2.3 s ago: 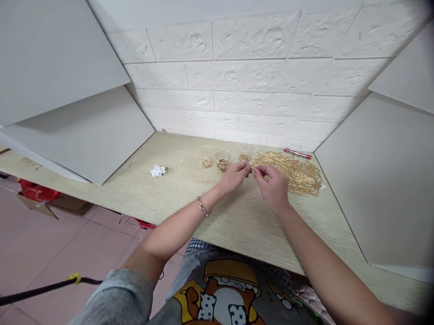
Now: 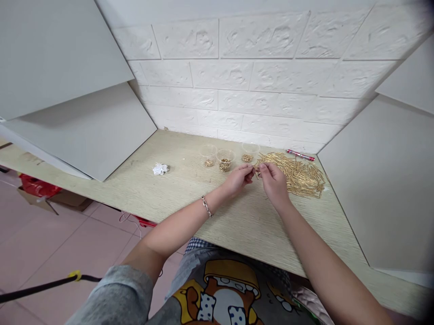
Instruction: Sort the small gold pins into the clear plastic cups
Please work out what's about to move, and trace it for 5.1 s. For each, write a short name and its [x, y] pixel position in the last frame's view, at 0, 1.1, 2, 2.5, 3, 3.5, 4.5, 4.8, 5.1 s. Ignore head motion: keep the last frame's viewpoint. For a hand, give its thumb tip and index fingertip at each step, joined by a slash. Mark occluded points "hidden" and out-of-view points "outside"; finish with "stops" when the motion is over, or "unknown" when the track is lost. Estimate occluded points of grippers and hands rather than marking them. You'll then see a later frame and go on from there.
thin gold pin: [255, 169] [252, 172] [255, 174] [255, 169] [262, 170] [260, 172] [268, 187] [266, 187] [264, 185]
left hand: [254, 167]/[253, 173] [253, 163]/[253, 178] [256, 165]/[256, 180] [249, 159]/[253, 174] [263, 170]/[258, 181] [262, 173]/[259, 176] [266, 191]/[271, 191] [266, 190]/[267, 192] [265, 189]/[263, 190]
right hand: [261, 165]/[258, 169] [251, 178]/[250, 181] [252, 180]/[249, 186] [262, 167]/[263, 180] [263, 169]/[263, 181] [259, 160]/[261, 173] [248, 157]/[250, 153] stops

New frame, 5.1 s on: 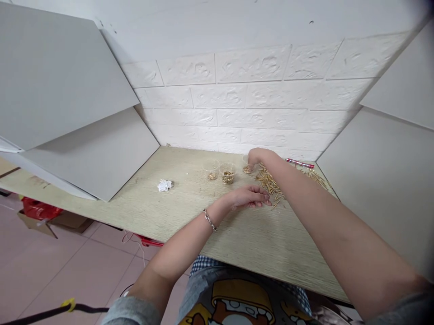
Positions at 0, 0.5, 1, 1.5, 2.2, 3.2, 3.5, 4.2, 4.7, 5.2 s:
thin gold pin: [269, 197] [264, 188] [262, 181] [263, 182] [264, 183] [262, 185] stops
small gold cap: hidden [261, 160] [267, 179] [267, 181] [269, 181] [267, 185] [266, 186] stops
left hand: [271, 200]/[269, 201] [267, 191]/[265, 193] [263, 179]/[264, 184] [264, 181]/[265, 185] [265, 183]/[266, 187] [260, 185]/[262, 189] stops
right hand: [249, 170]/[250, 165] [263, 161]/[259, 163] [270, 182]/[267, 181] [270, 182]/[267, 182] [272, 182]/[269, 182] [268, 185]/[266, 187] [269, 186]/[266, 187] stops

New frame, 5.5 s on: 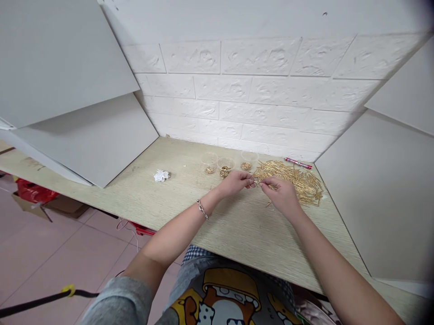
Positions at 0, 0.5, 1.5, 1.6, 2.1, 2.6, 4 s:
right hand: [262, 183]/[259, 185] [262, 184]/[258, 186] [261, 184]/[257, 186] [261, 185]/[257, 186] [261, 184]/[257, 186] [262, 181]/[258, 181] [213, 156]/[211, 156]

